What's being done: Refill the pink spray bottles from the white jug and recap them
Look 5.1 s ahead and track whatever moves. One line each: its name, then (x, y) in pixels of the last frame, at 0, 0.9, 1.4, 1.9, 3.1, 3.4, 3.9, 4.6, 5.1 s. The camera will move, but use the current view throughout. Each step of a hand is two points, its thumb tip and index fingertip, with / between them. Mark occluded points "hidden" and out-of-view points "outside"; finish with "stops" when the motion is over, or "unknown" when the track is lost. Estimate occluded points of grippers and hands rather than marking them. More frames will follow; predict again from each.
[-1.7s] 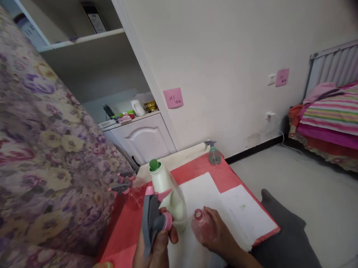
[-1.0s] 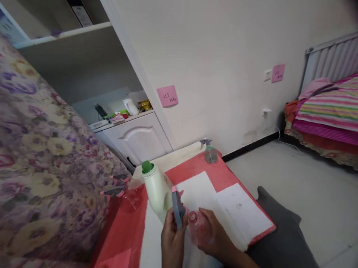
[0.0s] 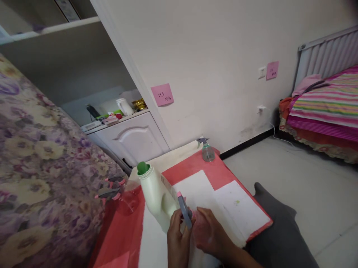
pink translucent spray bottle: (200, 228) (199, 230) (200, 231) (197, 234) (194, 242) (192, 241) (192, 240) (193, 242) (193, 242)
left hand: (191, 216)/(190, 214) (190, 218)/(192, 217) (192, 218)/(192, 217) (192, 223)/(192, 214) (187, 229)/(187, 214) (180, 221)/(187, 212) (183, 211)/(187, 215) stops
right hand: (198, 243)/(199, 210) (197, 240)/(193, 213) (198, 240)/(197, 212) (194, 223)/(183, 215) (191, 222)/(187, 219) (187, 222)/(187, 219) (189, 222)/(189, 220) (187, 220)/(187, 220) (186, 221)/(185, 217)

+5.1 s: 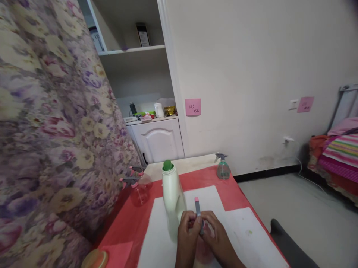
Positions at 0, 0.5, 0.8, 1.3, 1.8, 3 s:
left hand: (200, 216)/(199, 223) (200, 216)/(199, 223) (201, 216)/(199, 223) (201, 216)/(199, 222) (201, 217)/(199, 222) (209, 255)/(200, 226)
right hand: (200, 225)/(199, 221) (201, 224)/(202, 225) (201, 224)/(199, 222) (201, 223)/(200, 223) (201, 224)/(199, 220) (219, 250)/(216, 230)

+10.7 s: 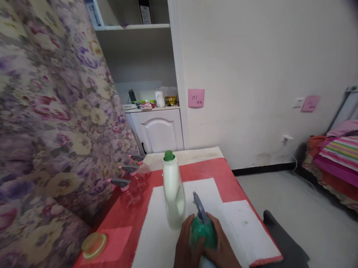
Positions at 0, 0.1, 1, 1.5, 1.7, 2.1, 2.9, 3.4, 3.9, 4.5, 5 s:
green translucent spray bottle: (203, 234) (203, 233) (202, 236) (203, 241) (204, 241) (203, 239) (203, 238) (202, 238) (201, 238) (201, 238) (204, 241)
grey and green spray head: (200, 208) (199, 207) (196, 213) (198, 215) (197, 216) (197, 215) (197, 214) (197, 215) (187, 206) (179, 209) (194, 214)
left hand: (199, 235)/(193, 217) (200, 231)/(195, 214) (201, 224)/(199, 215) (203, 233)/(199, 218) (201, 232)/(198, 222) (202, 228)/(199, 219) (203, 227)/(200, 218) (202, 227)/(197, 220) (198, 220)/(192, 210) (189, 219)/(185, 205) (199, 229)/(198, 213)
right hand: (202, 243)/(208, 216) (200, 241)/(207, 216) (203, 252)/(202, 217) (201, 253)/(203, 222) stops

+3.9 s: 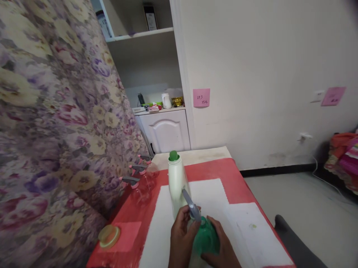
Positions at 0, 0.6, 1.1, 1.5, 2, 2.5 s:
green translucent spray bottle: (206, 237) (206, 237) (209, 241) (211, 243) (207, 241) (206, 239)
grey and green spray head: (191, 205) (182, 207) (196, 214) (197, 220) (171, 231) (165, 216)
left hand: (200, 219)/(196, 209) (191, 217)/(188, 204) (200, 228)/(200, 212) (201, 234)/(206, 218) (179, 244)/(182, 217) (156, 231)/(164, 214)

